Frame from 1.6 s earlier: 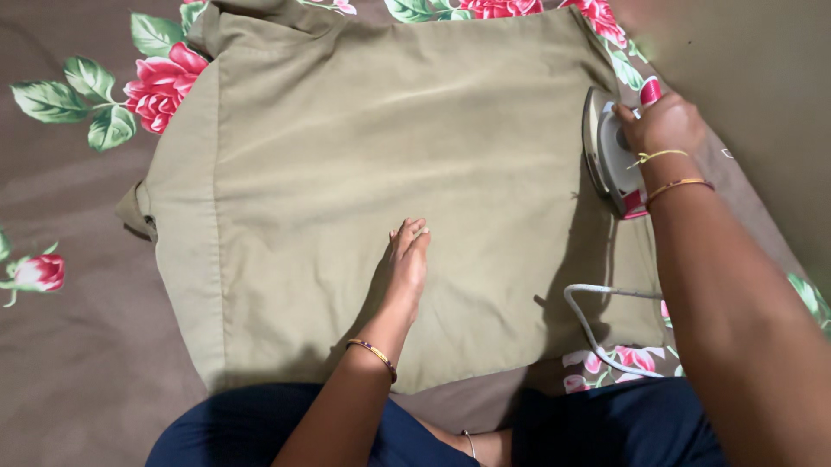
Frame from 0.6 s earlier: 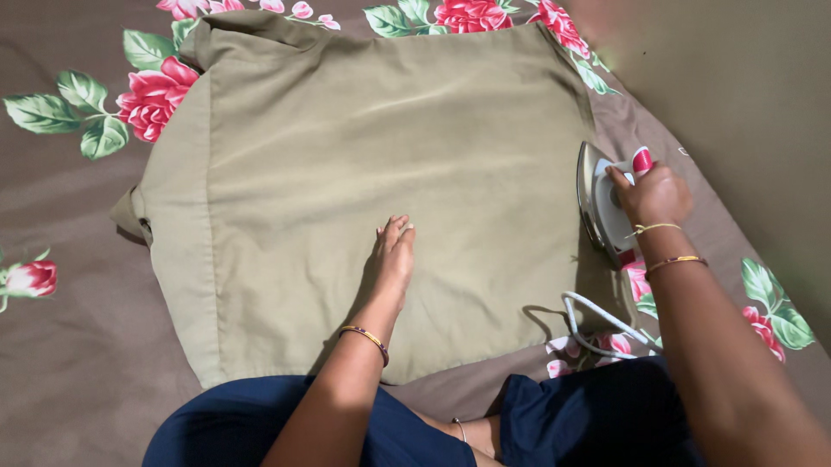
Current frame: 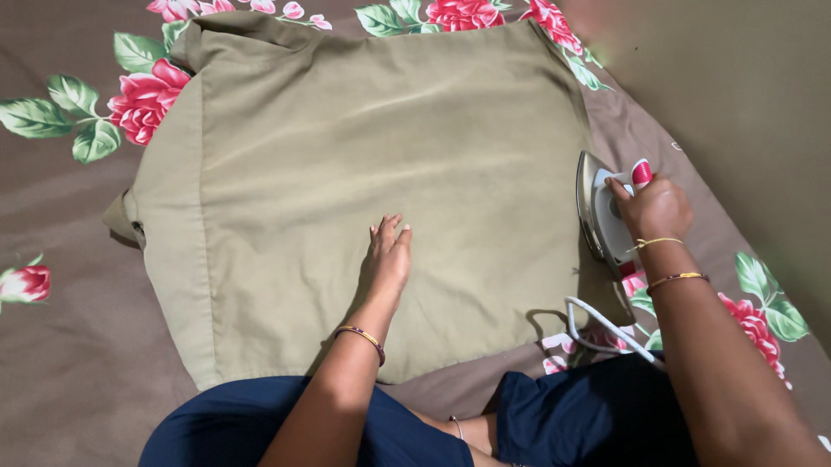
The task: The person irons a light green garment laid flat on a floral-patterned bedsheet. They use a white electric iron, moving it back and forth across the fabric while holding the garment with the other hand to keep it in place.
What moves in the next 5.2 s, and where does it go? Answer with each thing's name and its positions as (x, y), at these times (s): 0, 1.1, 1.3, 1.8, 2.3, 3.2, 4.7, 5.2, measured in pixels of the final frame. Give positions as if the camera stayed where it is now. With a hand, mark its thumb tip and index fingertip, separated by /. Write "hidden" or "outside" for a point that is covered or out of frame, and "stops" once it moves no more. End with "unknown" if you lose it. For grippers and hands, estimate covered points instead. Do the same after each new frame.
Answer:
white and pink electric iron: (613, 214) (604, 215) (600, 209) (599, 210) (596, 224) (579, 215) (592, 192) (600, 182)
right hand: (607, 184)/(646, 193) (597, 184)/(631, 193) (594, 180)/(627, 189) (591, 182)/(625, 192) (583, 199)/(620, 210) (571, 183)/(609, 198) (586, 157)/(624, 163) (592, 148)/(632, 156)

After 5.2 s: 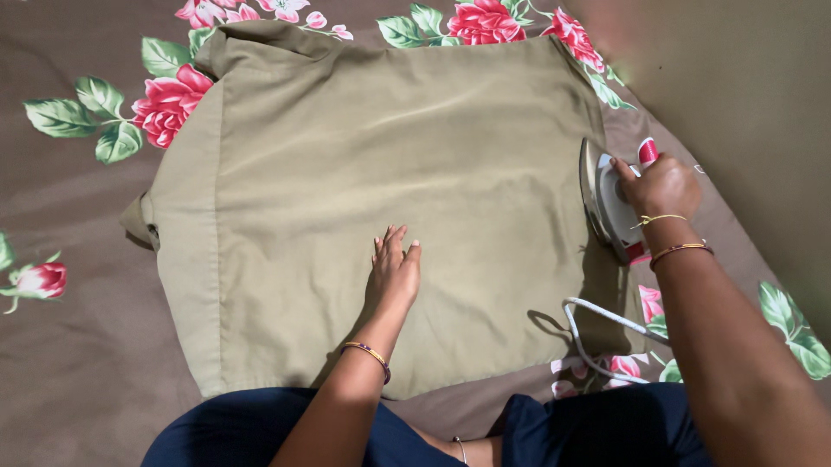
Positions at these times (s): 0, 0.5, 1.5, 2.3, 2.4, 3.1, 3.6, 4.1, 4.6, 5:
white and pink electric iron: (618, 200) (620, 196) (622, 221) (610, 201) (608, 195) (592, 158) (586, 147) (584, 157) (575, 157) (554, 151)
right hand: (611, 166)/(652, 175) (611, 163)/(653, 172) (614, 203)/(638, 192) (599, 172)/(638, 185) (596, 167)/(636, 180) (584, 123)/(618, 125) (577, 111)/(613, 113) (570, 127)/(605, 125) (561, 137)/(594, 133) (540, 134)/(569, 127)

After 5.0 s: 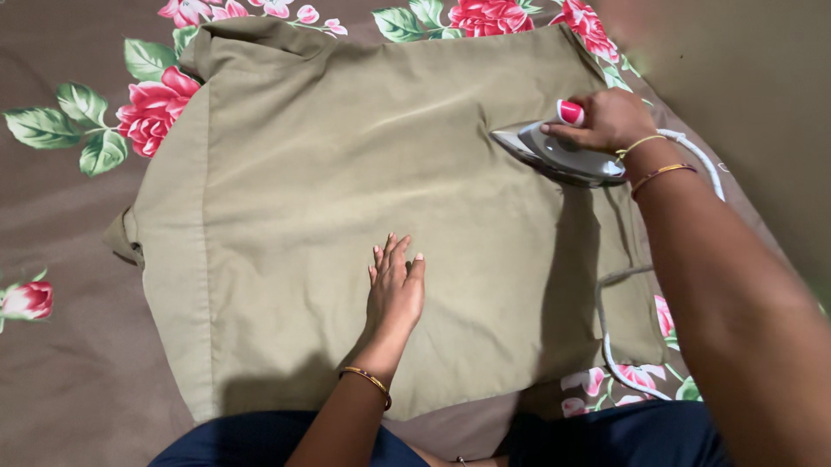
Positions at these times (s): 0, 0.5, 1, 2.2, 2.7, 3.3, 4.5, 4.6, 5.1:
white and pink electric iron: (562, 150) (518, 140) (514, 134) (540, 126) (565, 128) (568, 132) (551, 103) (550, 104) (556, 117)
right hand: (546, 133)/(578, 124) (496, 123)/(527, 101) (496, 115)/(524, 92) (526, 87)/(564, 83) (556, 85)/(601, 87) (560, 88)/(603, 92) (538, 60)/(579, 63) (536, 61)/(580, 60) (541, 82)/(580, 85)

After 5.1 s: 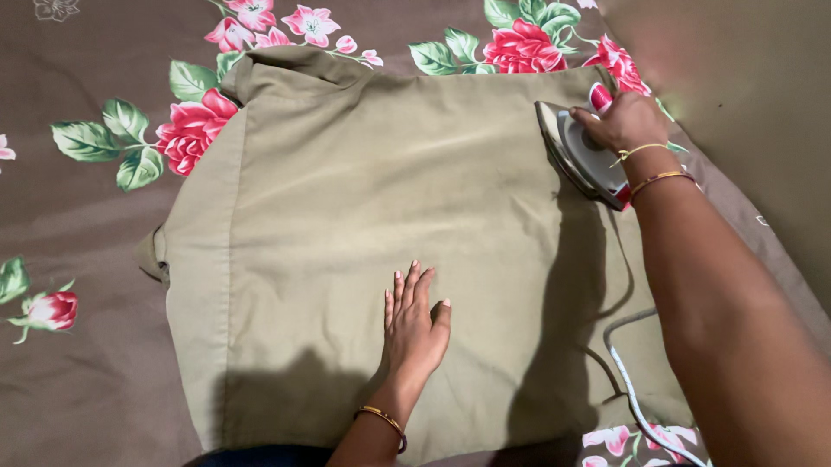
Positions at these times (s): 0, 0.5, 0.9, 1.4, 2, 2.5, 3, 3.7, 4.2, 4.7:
white and pink electric iron: (588, 150) (578, 154) (566, 150) (540, 143) (512, 130) (497, 118) (498, 115) (516, 126) (539, 141) (547, 163)
right hand: (574, 115)/(614, 119) (559, 129)/(599, 139) (546, 127)/(580, 118) (519, 122)/(553, 109) (492, 106)/(527, 96) (477, 91)/(517, 84) (479, 83)/(522, 81) (498, 97)/(536, 91) (522, 120)/(554, 104) (534, 151)/(562, 136)

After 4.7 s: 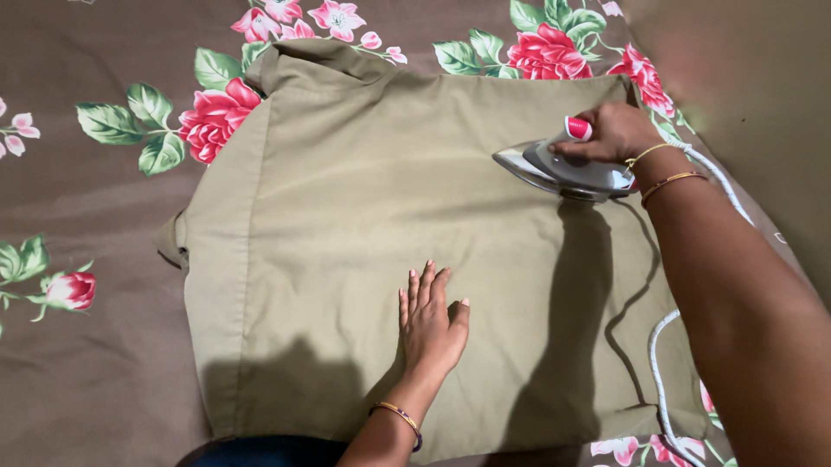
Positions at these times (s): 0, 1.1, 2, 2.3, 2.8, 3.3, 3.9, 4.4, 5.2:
white and pink electric iron: (567, 166) (485, 175) (397, 192) (405, 189) (421, 192) (378, 195) (385, 210) (382, 204) (380, 212)
left hand: (463, 303)/(444, 269) (460, 280)/(433, 254) (450, 281)/(420, 254) (449, 280)/(419, 254) (447, 279)/(414, 254) (409, 265)/(379, 240) (273, 253)/(267, 229) (284, 220)/(293, 206) (317, 213)/(318, 202)
right hand: (556, 153)/(584, 140) (468, 165)/(495, 148) (379, 183)/(405, 162) (385, 180)/(410, 160) (400, 184)/(423, 165) (351, 179)/(377, 159) (363, 192)/(385, 173) (347, 175)/(384, 171) (345, 176)/(365, 191)

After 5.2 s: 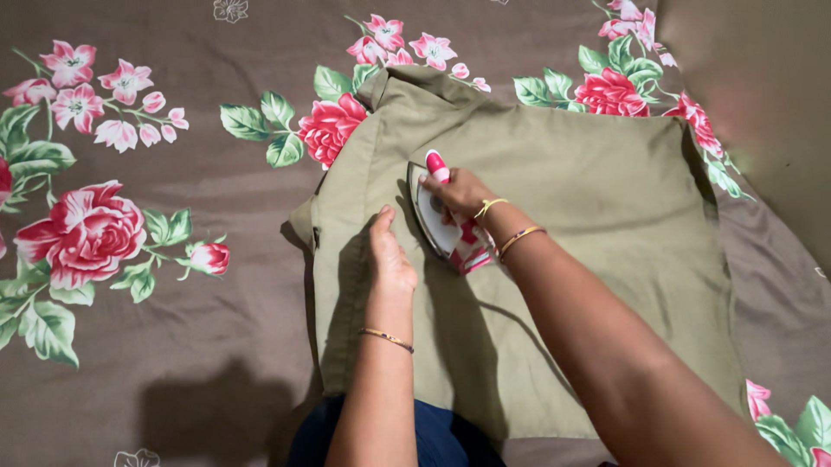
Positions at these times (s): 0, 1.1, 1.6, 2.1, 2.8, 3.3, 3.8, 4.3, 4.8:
white and pink electric iron: (448, 217) (466, 294) (476, 293) (488, 318) (521, 321) (552, 299) (564, 311) (568, 357) (584, 379)
left hand: (391, 212)/(388, 205) (478, 261)/(467, 248) (481, 273)/(457, 251) (504, 295)/(484, 276) (543, 302)/(522, 279) (581, 279)/(557, 259) (593, 293)/(568, 273) (587, 358)/(570, 325) (611, 386)/(589, 352)
right hand: (421, 181)/(435, 196) (468, 284)/(469, 284) (599, 351)/(597, 336) (675, 367)/(693, 339) (659, 376)/(692, 326) (649, 372)/(684, 319) unknown

